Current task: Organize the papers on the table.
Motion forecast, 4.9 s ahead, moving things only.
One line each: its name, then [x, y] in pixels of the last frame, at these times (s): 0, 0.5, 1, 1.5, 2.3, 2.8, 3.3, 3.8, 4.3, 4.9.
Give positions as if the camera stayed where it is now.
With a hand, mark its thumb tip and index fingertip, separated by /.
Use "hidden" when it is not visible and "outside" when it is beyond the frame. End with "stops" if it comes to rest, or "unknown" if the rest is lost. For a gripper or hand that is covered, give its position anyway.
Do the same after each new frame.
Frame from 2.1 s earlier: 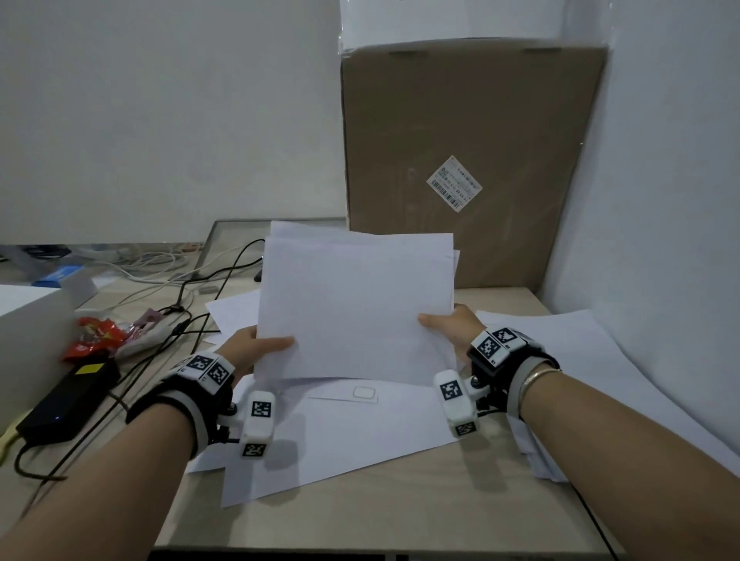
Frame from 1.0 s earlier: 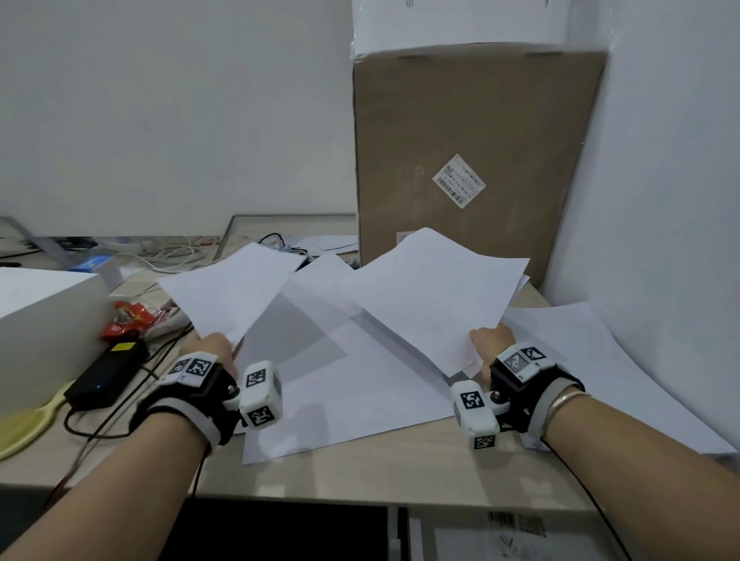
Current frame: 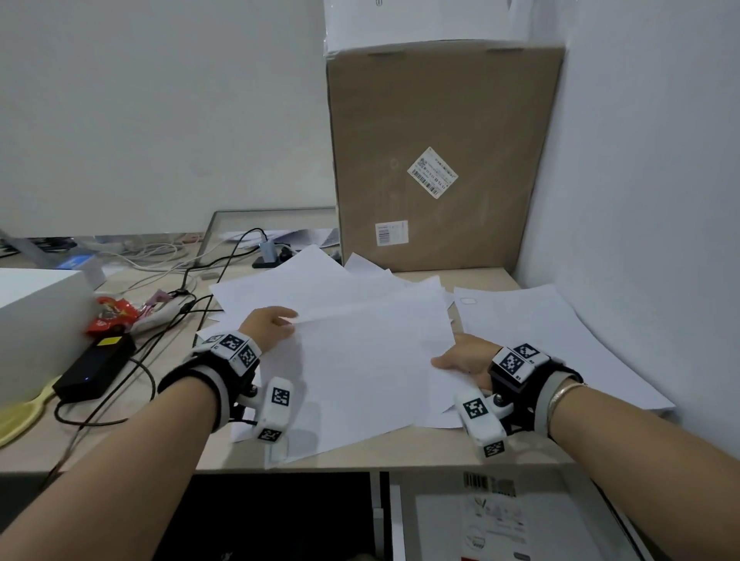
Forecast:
thin stack of white paper: [361, 368] [358, 284] [354, 318] [413, 284] [517, 339] [526, 331] stops
stack of white paper sheets: [301, 287] [301, 287] [301, 287] [301, 287] [301, 287] [301, 287] [319, 337] [321, 312] [336, 351] [322, 300]
left hand: [289, 330]/[292, 315] [278, 284]/[276, 279] [296, 330]/[294, 314] [293, 310]/[295, 314] [261, 357]/[263, 365] [263, 358]/[235, 363] [272, 372]/[259, 379] [251, 353]/[253, 349] [274, 370]/[263, 371] [237, 329]/[241, 330]
right hand: [426, 368]/[427, 358] [424, 299]/[421, 294] [408, 318]/[407, 310] [473, 312]/[467, 310] [514, 338]/[512, 387] [391, 367]/[413, 352] [408, 359]/[417, 352] [414, 346]/[427, 344] [411, 375]/[416, 371] [416, 330]/[433, 323]

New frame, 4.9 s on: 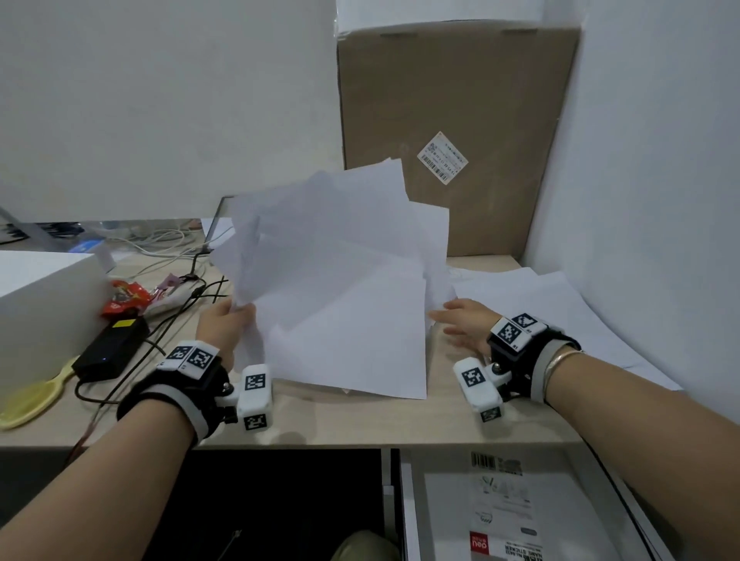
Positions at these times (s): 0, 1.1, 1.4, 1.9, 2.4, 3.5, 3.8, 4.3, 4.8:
stack of white paper sheets: [335, 283] [341, 246] [375, 263] [390, 326] [403, 346] [383, 333] [379, 327] [369, 299] [353, 236]
left hand: [251, 311]/[255, 312] [251, 300]/[251, 293] [240, 323]/[243, 325] [282, 356]/[283, 354] [297, 342]/[300, 360] [279, 333]/[286, 350] [265, 322]/[277, 350] [288, 342]/[286, 354] [279, 285]/[269, 296]
right hand: [427, 313]/[443, 308] [447, 283]/[445, 274] [510, 278]/[510, 275] [522, 280]/[520, 283] [442, 333]/[437, 330] [487, 281]/[475, 269] [447, 303]/[436, 305] [428, 302]/[414, 293] [413, 271]/[434, 250]

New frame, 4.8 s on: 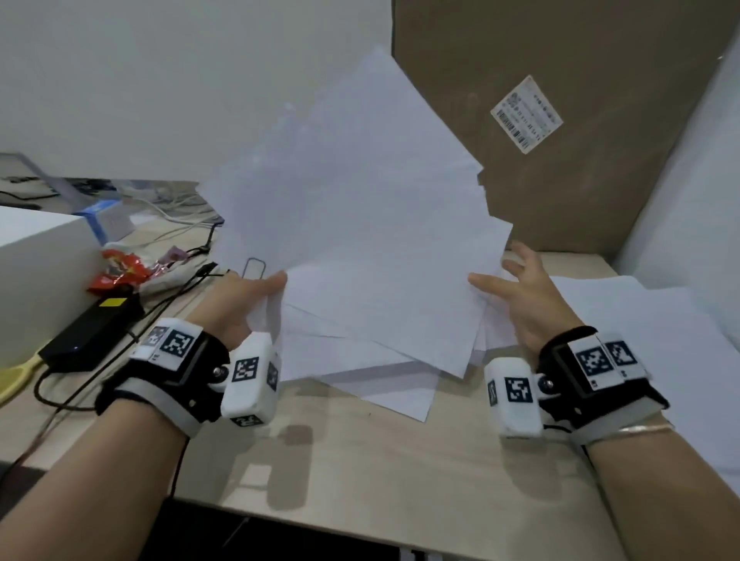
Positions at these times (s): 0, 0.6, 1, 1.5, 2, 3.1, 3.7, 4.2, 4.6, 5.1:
stack of white paper sheets: [370, 237] [402, 209] [394, 225] [393, 244] [395, 261] [386, 259] [394, 279] [396, 286] [400, 249] [395, 235]
left hand: [289, 276]/[279, 286] [306, 232]/[315, 217] [277, 231]/[299, 226] [290, 246]/[304, 227] [317, 268]/[320, 267] [297, 245]/[298, 227] [263, 233]/[287, 231] [274, 288]/[277, 282] [278, 260]/[279, 229] [299, 238]/[298, 237]
right hand: [471, 272]/[502, 244] [493, 253]/[492, 238] [512, 249]/[506, 232] [506, 252]/[510, 225] [521, 251]/[502, 247] [491, 255]/[484, 259] [472, 294]/[476, 270] [494, 282]/[482, 274] [502, 261]/[498, 255] [503, 252]/[497, 246]

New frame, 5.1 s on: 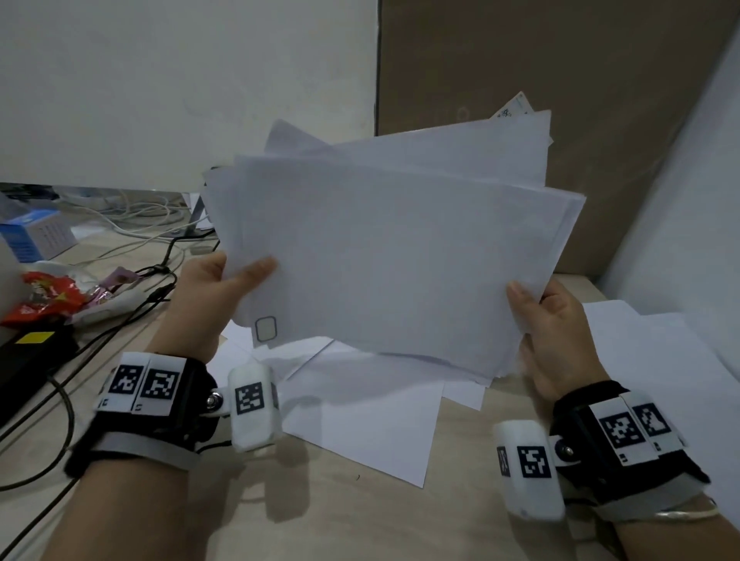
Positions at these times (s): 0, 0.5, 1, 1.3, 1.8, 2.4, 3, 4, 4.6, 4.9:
stack of white paper sheets: [387, 260] [388, 288] [392, 292] [396, 277] [394, 295] [384, 263] [350, 273] [367, 331] [379, 333] [390, 308]
left hand: [273, 261]/[272, 260] [263, 252]/[262, 235] [288, 247]/[269, 213] [276, 254]/[281, 249] [303, 282]/[302, 262] [275, 259]/[284, 260] [260, 270]/[270, 271] [275, 313]/[286, 323] [294, 320]/[300, 342] [301, 323]/[304, 342]
right hand: [510, 282]/[500, 273] [532, 268]/[519, 262] [499, 291]/[501, 263] [492, 292]/[489, 282] [495, 286]/[497, 266] [496, 290]/[492, 264] [475, 335]/[468, 328] [479, 316]/[462, 339] [508, 348]/[495, 348] [495, 310]/[478, 303]

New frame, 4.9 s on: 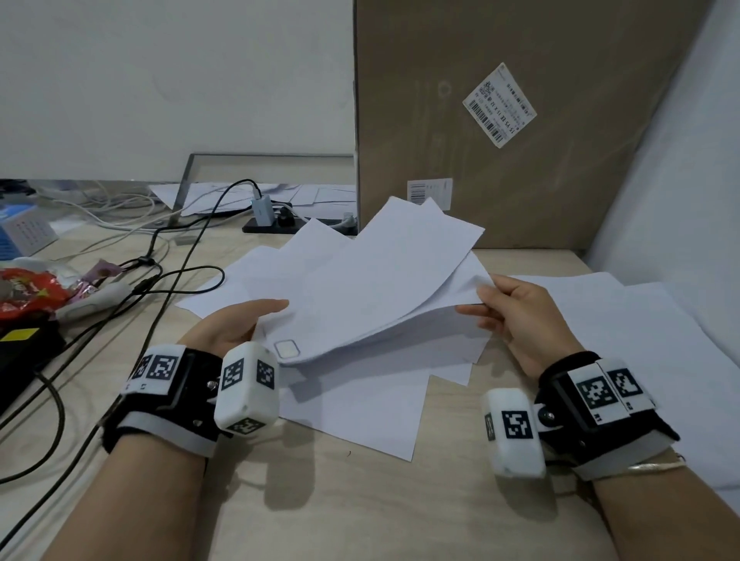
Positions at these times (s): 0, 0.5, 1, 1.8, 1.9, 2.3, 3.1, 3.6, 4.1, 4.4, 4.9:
stack of white paper sheets: [376, 289] [386, 263] [427, 260] [411, 271] [399, 265] [382, 297] [381, 232] [377, 271] [376, 270] [418, 268] [611, 311]
left hand: [288, 308]/[293, 327] [287, 298]/[295, 320] [292, 330]/[288, 336] [279, 315]/[291, 323] [273, 294]/[297, 317] [297, 324]/[303, 334] [276, 272]/[284, 256] [289, 277]/[300, 252] [301, 284]/[299, 272] [324, 277]/[325, 272] [360, 362]/[369, 348]
right hand: [480, 287]/[462, 280] [488, 273]/[472, 264] [593, 217]/[574, 203] [555, 250]/[555, 239] [519, 265]/[517, 256] [484, 301]/[474, 294] [486, 280]/[479, 259] [470, 285]/[462, 258] [472, 290]/[456, 279] [571, 293]/[581, 306] [737, 426]/outside

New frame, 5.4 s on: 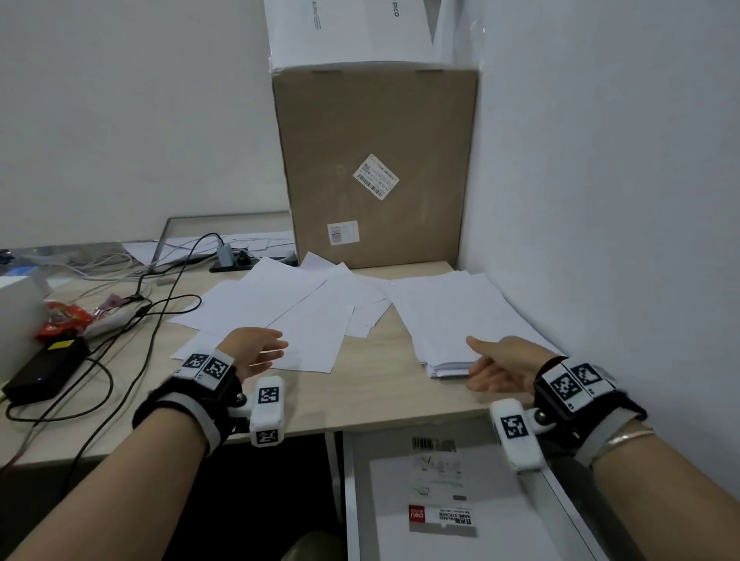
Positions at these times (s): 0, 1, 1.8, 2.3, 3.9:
loose white paper sheets: [291, 308] [285, 308] [292, 332] [293, 333] [278, 324]
left hand: [275, 335]/[282, 335] [259, 334]/[243, 338] [243, 366]/[242, 351] [238, 349]/[235, 350] [227, 351]/[216, 361]
right hand: [464, 341]/[471, 376] [348, 347]/[346, 324] [363, 378]/[345, 356] [369, 378]/[345, 359] [354, 336]/[352, 322]

